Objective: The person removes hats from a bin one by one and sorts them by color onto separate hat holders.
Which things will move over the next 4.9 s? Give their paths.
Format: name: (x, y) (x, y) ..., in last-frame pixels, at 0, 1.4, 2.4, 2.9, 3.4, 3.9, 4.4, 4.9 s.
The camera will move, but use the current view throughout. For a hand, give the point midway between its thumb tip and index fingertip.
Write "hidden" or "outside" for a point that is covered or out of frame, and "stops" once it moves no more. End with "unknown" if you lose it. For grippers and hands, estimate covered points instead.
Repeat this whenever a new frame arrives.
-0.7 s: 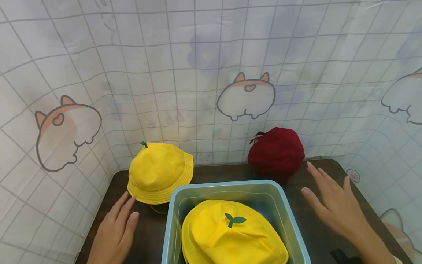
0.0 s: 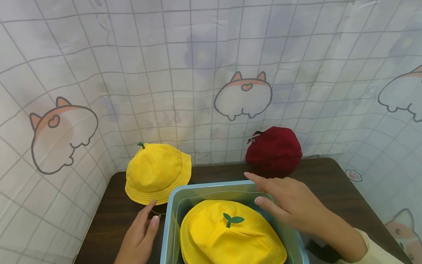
yellow bucket hat with green sprout: (231, 235) (231, 235) (229, 238) (229, 237) (229, 235) (229, 229) (225, 215) (213, 190)
left hand: (160, 203) (174, 207) stops
right hand: (250, 186) (216, 220) (219, 224) (220, 222) (221, 215) (222, 204) (219, 189) (208, 160)

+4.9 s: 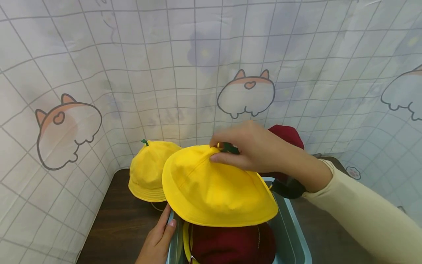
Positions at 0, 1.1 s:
yellow bucket hat with green sprout: (218, 186) (172, 141)
right hand: (212, 157) (163, 108)

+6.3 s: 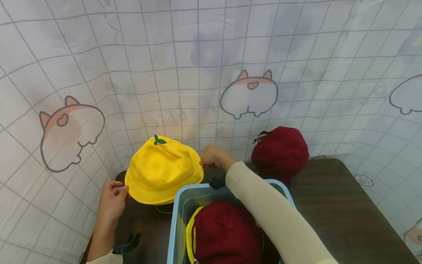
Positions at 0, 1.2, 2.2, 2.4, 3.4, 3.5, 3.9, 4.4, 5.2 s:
left hand: (128, 183) (133, 179) (139, 165) (140, 167) (143, 172) (142, 171) (131, 168) (152, 182) (178, 207)
right hand: (203, 163) (206, 170) (203, 176) (203, 176) (204, 175) (204, 175) (206, 163) (211, 171) (221, 221)

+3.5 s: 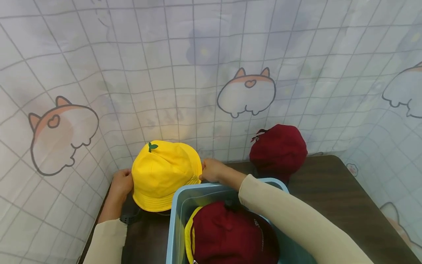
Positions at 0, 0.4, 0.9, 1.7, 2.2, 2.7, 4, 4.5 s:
dark red baseball cap: (231, 235) (231, 235) (231, 235) (231, 235) (219, 230) (222, 231) (238, 211) (251, 194)
left hand: (139, 172) (126, 169) (148, 184) (176, 208) stops
right hand: (201, 175) (204, 163) (209, 171) (219, 222) (225, 231) (229, 228) (248, 189) (264, 170)

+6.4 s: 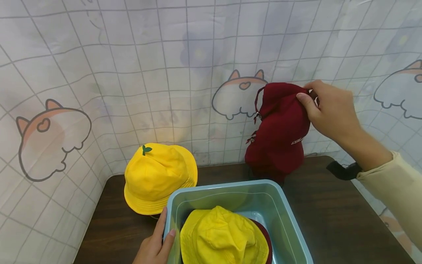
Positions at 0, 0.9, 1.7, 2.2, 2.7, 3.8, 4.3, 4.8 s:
dark red baseball cap: (283, 125) (282, 141) (278, 152) (275, 155) stops
left hand: (172, 213) (172, 213) (172, 213) (172, 213) (172, 213) (172, 213) (173, 212) (185, 176)
right hand: (296, 94) (288, 111) (288, 126) (283, 132) (282, 138) (284, 144) (293, 139) (320, 142)

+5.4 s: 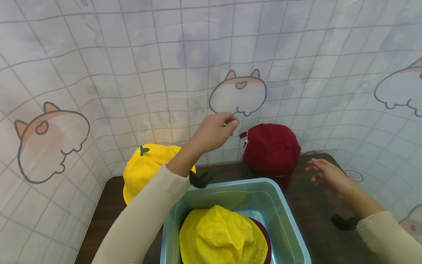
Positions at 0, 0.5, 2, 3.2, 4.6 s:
left hand: (236, 126) (248, 124) (247, 135) (247, 119) (176, 208)
right hand: (304, 160) (292, 174) (287, 181) (305, 150) (227, 206)

